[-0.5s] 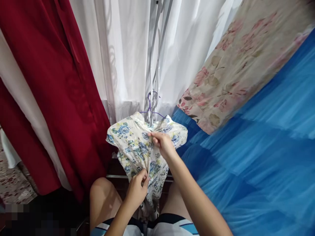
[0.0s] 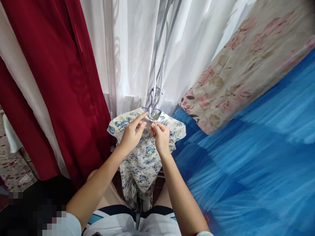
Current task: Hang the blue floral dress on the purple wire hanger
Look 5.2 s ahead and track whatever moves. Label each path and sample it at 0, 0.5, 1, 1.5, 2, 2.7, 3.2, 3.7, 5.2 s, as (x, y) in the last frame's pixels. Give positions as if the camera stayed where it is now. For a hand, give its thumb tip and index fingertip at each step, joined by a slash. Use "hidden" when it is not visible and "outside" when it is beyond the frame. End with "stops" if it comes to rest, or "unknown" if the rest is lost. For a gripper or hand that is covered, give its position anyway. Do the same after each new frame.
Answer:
blue floral dress: (145, 151) (140, 147) (153, 150) (158, 184) (170, 184) (143, 156) (143, 143) (149, 150) (149, 154)
purple wire hanger: (152, 112) (152, 112) (152, 112) (152, 112) (152, 112) (152, 112) (152, 112) (152, 112) (164, 106)
left hand: (145, 125)/(148, 118) (122, 103)/(124, 104) (142, 142)/(142, 144) (162, 166)/(166, 159) (144, 179)/(141, 181) (125, 136)/(126, 138) (122, 108)/(125, 106) (122, 118)/(125, 122) (127, 144)/(133, 137)
right hand: (154, 124)/(151, 131) (147, 135)/(147, 142) (154, 156)/(153, 163) (163, 163)/(154, 168) (191, 169)/(194, 174) (163, 118)/(160, 115) (168, 119)/(165, 119) (193, 135)/(187, 130) (177, 130)/(179, 117)

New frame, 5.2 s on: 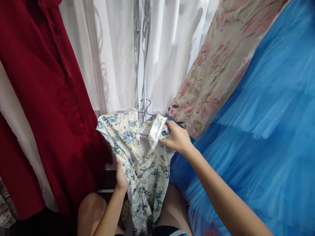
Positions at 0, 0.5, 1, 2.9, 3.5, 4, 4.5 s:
blue floral dress: (140, 167) (144, 167) (142, 169) (148, 160) (159, 161) (166, 192) (144, 193)
purple wire hanger: (146, 119) (143, 129) stops
left hand: (118, 160)/(124, 152) (140, 187)/(139, 180) unknown
right hand: (163, 140)/(163, 127) (153, 176)/(148, 172) (150, 182)/(153, 191) (150, 164)/(151, 169) (152, 184)/(149, 171) (163, 196)/(162, 189) (168, 182)/(166, 178)

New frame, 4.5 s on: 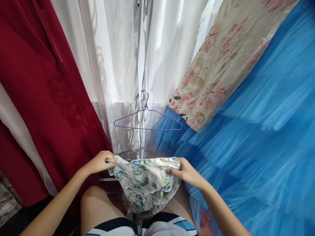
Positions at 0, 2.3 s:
blue floral dress: (145, 184) (144, 162)
left hand: (118, 164)/(113, 162) (96, 132)/(105, 124)
right hand: (169, 173)/(167, 169) (185, 127)/(175, 126)

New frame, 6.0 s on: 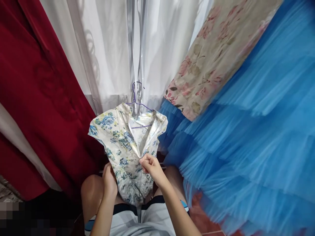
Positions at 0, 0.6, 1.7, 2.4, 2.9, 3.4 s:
blue floral dress: (129, 154) (133, 143) (128, 143) (136, 170) (156, 174) (155, 151)
right hand: (140, 160)/(143, 164) (139, 136)/(143, 143) (135, 128)/(138, 132) (150, 143)/(138, 153) (166, 154)/(163, 152) unknown

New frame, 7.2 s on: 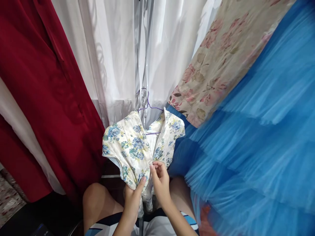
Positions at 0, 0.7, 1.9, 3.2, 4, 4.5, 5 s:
blue floral dress: (140, 154) (149, 151) (145, 151) (155, 144) (162, 168) (151, 190) (160, 192)
left hand: (144, 177)/(136, 166) (142, 173)/(138, 165) (140, 112)/(142, 115) (126, 147)/(127, 148) (158, 168)/(161, 178) (148, 177)/(151, 178) (146, 179)/(146, 182)
right hand: (152, 168)/(153, 165) (145, 168)/(146, 176) (149, 125)/(152, 132) (152, 146)/(155, 153) (160, 177)/(158, 164) (154, 183)/(153, 184) (174, 182)/(178, 189)

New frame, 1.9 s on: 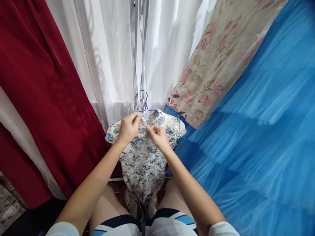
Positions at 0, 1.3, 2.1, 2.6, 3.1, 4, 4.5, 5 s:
blue floral dress: (144, 154) (154, 147) (162, 171) (151, 195) (160, 196) (144, 199) (140, 197) (145, 178)
left hand: (138, 115)/(140, 119) (126, 151)/(126, 151) (158, 172)/(160, 181) (148, 181)/(151, 181) (146, 183)/(146, 186) (142, 191)/(139, 183) (144, 180)/(144, 181) (122, 175)/(126, 174)
right hand: (147, 128)/(150, 134) (151, 149)/(154, 156) (160, 180)/(158, 167) (154, 187)/(153, 188) (174, 186)/(178, 193) (152, 192)/(155, 191) (144, 201)/(139, 183) (156, 156)/(151, 154)

